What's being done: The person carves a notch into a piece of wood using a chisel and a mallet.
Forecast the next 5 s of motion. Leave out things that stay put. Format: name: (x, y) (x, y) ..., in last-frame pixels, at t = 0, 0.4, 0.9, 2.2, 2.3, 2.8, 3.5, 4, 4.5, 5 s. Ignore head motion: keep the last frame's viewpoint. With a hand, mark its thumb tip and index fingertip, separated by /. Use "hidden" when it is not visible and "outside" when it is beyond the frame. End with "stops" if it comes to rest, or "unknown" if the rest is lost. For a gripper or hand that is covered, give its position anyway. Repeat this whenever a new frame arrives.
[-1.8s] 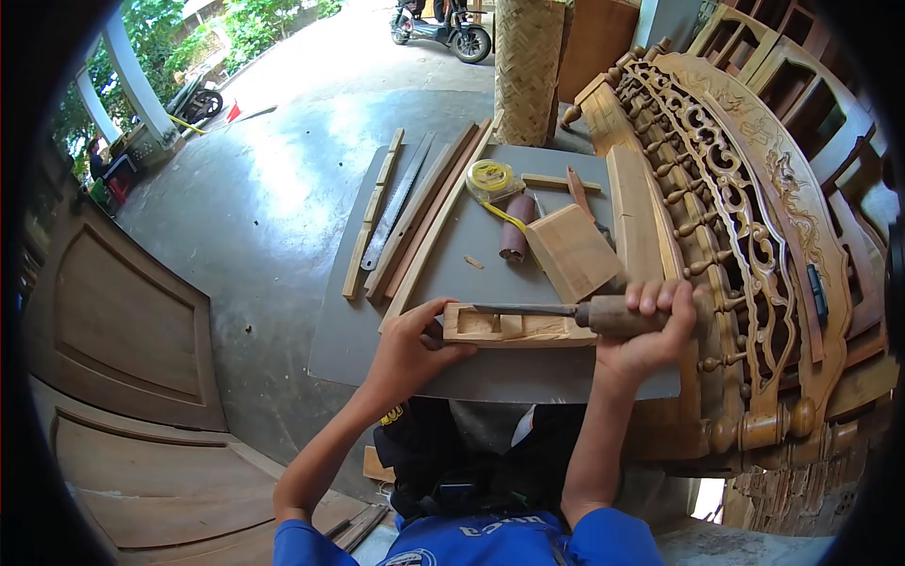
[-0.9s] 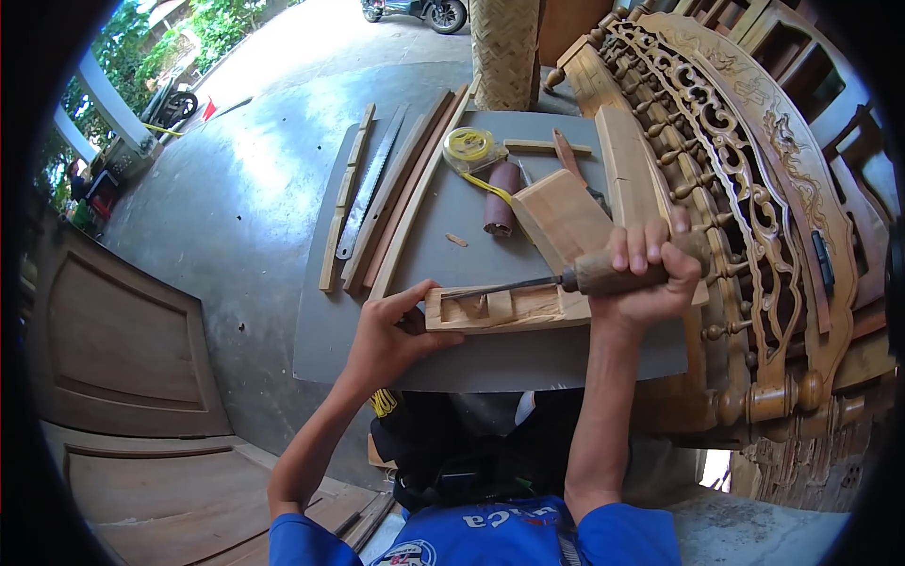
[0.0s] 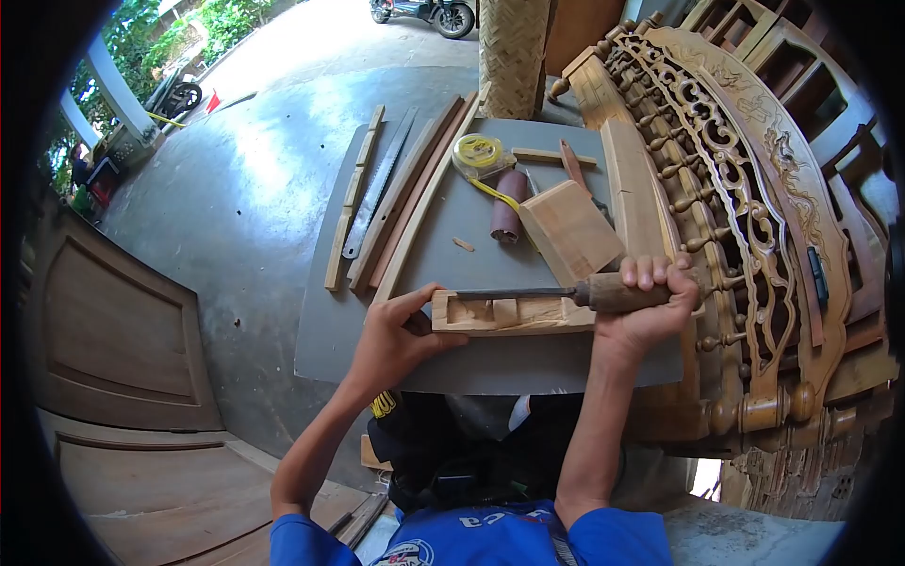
wooden-handled chisel: (583, 293) (589, 292) (605, 293) (612, 305) (632, 320) (661, 236) (645, 224) (644, 235) (619, 238) (615, 227)
notched wooden beam: (544, 314) (542, 314) (542, 315) (552, 318) (552, 318) (601, 321) (610, 326) (574, 318) (534, 320) (511, 326)
left hand: (462, 342)/(450, 294) (452, 340)/(443, 297) (457, 341)/(443, 292) (450, 333)/(441, 287) (445, 325)/(451, 306) (454, 284)/(456, 290) (461, 248)/(447, 243) (460, 323)/(477, 295) (460, 321)/(473, 296) (462, 331)/(463, 299)
right hand: (676, 268)/(681, 263) (675, 268)/(683, 261) (684, 267)/(689, 262) (747, 341)/(750, 244) (766, 358)/(779, 259) (670, 145)/(712, 90) (672, 160)/(674, 72) (733, 177)/(710, 88) (706, 162)/(698, 79) (636, 122)/(632, 116)

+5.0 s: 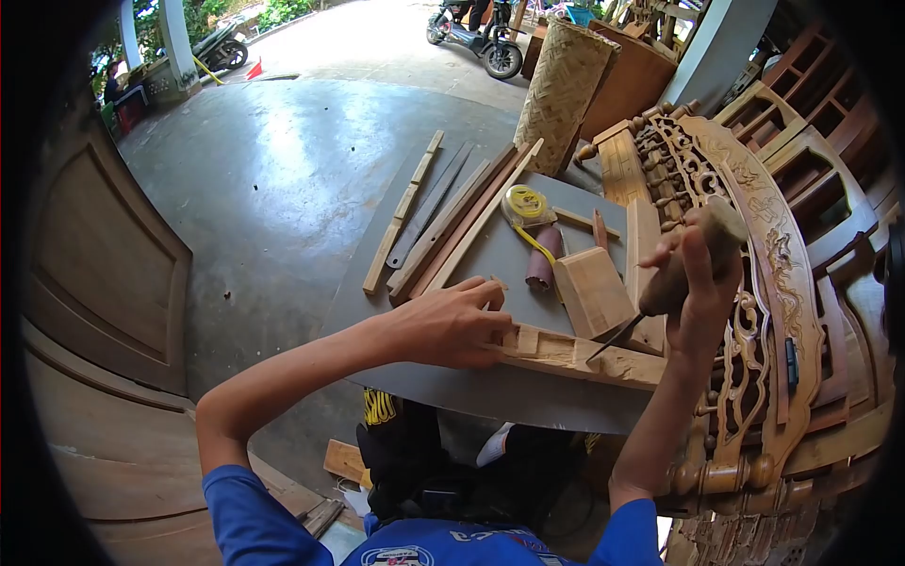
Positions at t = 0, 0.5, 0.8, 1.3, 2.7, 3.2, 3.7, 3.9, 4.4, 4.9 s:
wooden-handled chisel: (658, 297) (632, 323) (620, 297) (585, 263) (533, 242) (521, 219) (555, 244) (640, 253) (670, 342) (641, 291)
notched wooden beam: (577, 355) (569, 356) (569, 358) (560, 355) (547, 350) (554, 353) (552, 350) (562, 353) (611, 368) (632, 354)
left hand: (496, 358)/(504, 330) (495, 362)/(509, 346) (499, 362)/(506, 318) (503, 367)/(494, 320) (500, 365)/(486, 323) (499, 368)/(485, 324) (501, 368)/(487, 323) (502, 371)/(500, 321) (533, 374)/(523, 328) (534, 372)/(524, 331)
right hand: (694, 230)/(684, 219) (722, 264)/(714, 236) (650, 254)/(652, 220) (593, 227)/(595, 216) (493, 253)/(560, 208) (496, 206)/(532, 174) (537, 216)/(557, 195) (624, 232)/(630, 220) (732, 299)/(753, 285) (674, 230)/(681, 227)

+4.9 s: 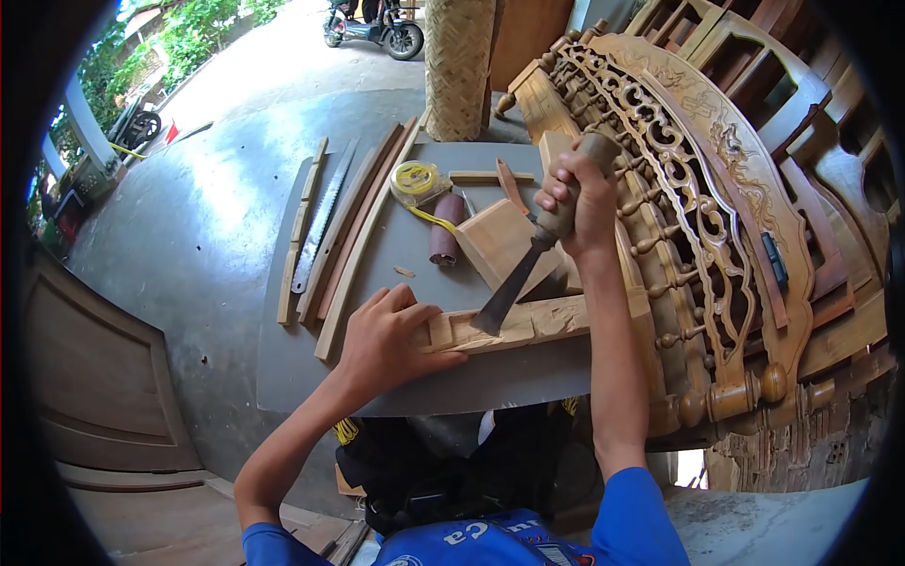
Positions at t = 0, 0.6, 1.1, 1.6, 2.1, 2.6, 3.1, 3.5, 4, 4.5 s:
wooden-handled chisel: (547, 235) (563, 252) (501, 219) (478, 218) (402, 238) (681, 293) (666, 320) (641, 327) (586, 272) (568, 284)
notched wooden beam: (520, 324) (512, 325) (522, 324) (522, 323) (515, 331) (534, 327) (542, 330) (536, 331) (523, 332) (523, 330)
left hand: (456, 358)/(433, 317) (454, 359)/(435, 318) (454, 359)/(436, 315) (457, 358)/(440, 317) (457, 363)/(440, 322) (461, 367)/(472, 340) (472, 342)/(473, 329) (474, 335)/(453, 321) (463, 364)/(451, 315) (462, 362)/(451, 316)
right hand: (564, 152)/(576, 146) (597, 167)/(610, 164) (490, 139)/(494, 133) (453, 144)/(461, 147) (334, 199)/(346, 199) (752, 257)/(751, 250) (751, 307)/(737, 290) (725, 309)/(711, 303) (660, 199)/(647, 183) (622, 222)/(627, 218)

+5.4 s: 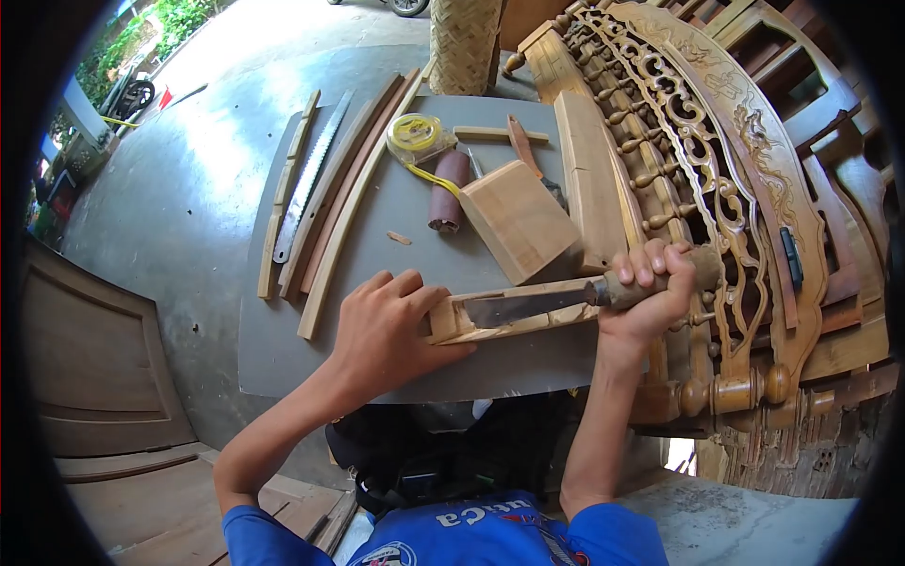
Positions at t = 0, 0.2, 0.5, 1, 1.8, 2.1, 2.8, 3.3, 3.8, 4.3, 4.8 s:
wooden-handled chisel: (597, 291) (597, 292) (607, 266) (606, 275) (591, 228) (570, 206) (489, 188) (462, 180) (535, 205) (511, 206) (575, 235)
notched wooden beam: (523, 313) (529, 313) (527, 312) (526, 311) (535, 309) (533, 315) (530, 332) (527, 333) (527, 333) (522, 335) (530, 331)
left hand: (462, 345)/(440, 301) (462, 346)/(439, 300) (460, 345)/(434, 299) (457, 347)/(433, 303) (459, 348)/(433, 301) (455, 345)/(434, 298) (448, 344)/(437, 295) stops
right hand: (675, 243)/(676, 244) (670, 247)/(672, 250) (669, 211)/(677, 210) (670, 226)/(678, 227) (646, 125)/(634, 139) (616, 83)/(601, 106) (461, 93)/(480, 82) (408, 77)/(434, 53) (548, 113)/(566, 113) (498, 112)/(516, 106) (616, 155)/(630, 159)

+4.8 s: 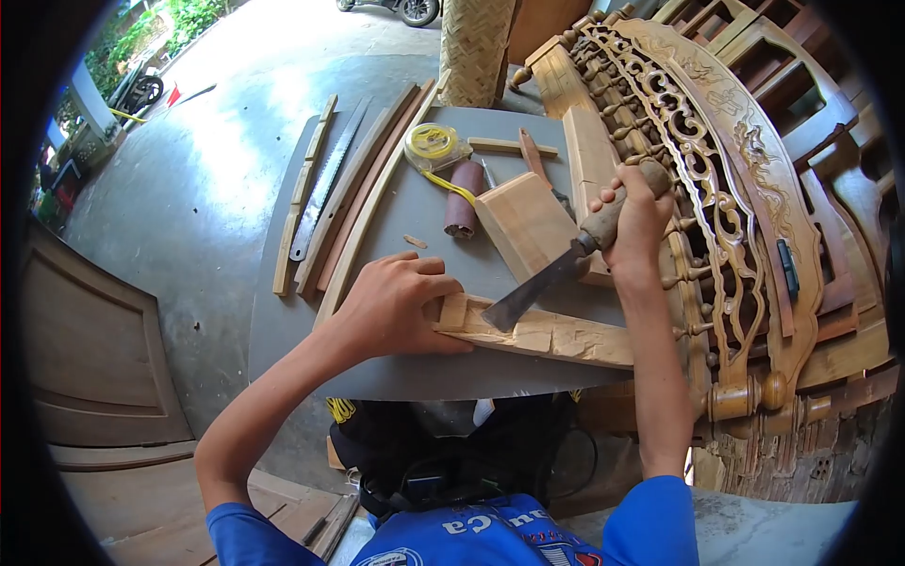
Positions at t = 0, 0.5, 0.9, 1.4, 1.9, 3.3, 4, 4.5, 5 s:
wooden-handled chisel: (584, 243) (563, 232) (578, 241) (570, 233) (545, 223) (512, 202) (466, 202) (493, 200) (450, 206)
right hand: (623, 169)/(636, 173) (587, 143)/(599, 149) (614, 161)/(622, 169) (602, 148)/(610, 155) (568, 134)/(582, 130) (516, 113)/(530, 95) (433, 120)/(443, 102) (469, 101)/(486, 97) (386, 120)/(401, 98)

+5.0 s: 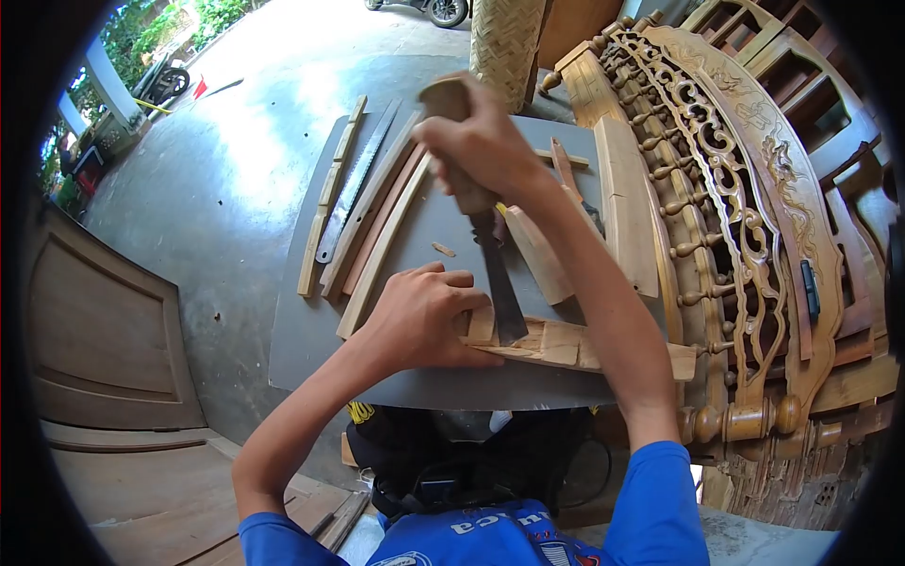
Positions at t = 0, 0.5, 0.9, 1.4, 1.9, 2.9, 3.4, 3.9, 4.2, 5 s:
wooden-handled chisel: (481, 216) (685, 156) (646, 218) (639, 216) stops
notched wooden beam: (563, 344) (557, 323) (553, 323) (529, 320) (529, 320) (529, 320) (545, 329) (545, 169) (372, 124) (282, 271)
wooden-handled paintbrush: (566, 173) (566, 173) (566, 173) (566, 173) (562, 170) (589, 260) (752, 326) (797, 400) (588, 339) (438, 212)
maroon sandpaper roll: (494, 209) (494, 209) (494, 209) (501, 199) (510, 192) (510, 192) (510, 192) hidden hidden hidden
left hand: (490, 357)/(475, 316) (486, 368)/(474, 309) (486, 343)/(474, 299) (499, 238)/(506, 205) (550, 152)/(533, 140) (541, 330)/(526, 236) (519, 393)/(508, 334) (649, 251)/(650, 102) outside (162, 302)/(156, 306)
right hand: (419, 128)/(433, 106) (776, 154)/(751, 151) (704, 246)/(711, 246) (681, 308)/(704, 295) (660, 294)/(674, 261) (558, 300)/(553, 253) (759, 324)/(760, 295) (790, 413)/(825, 381) (511, 317)/(505, 296) (384, 268)/(357, 245)

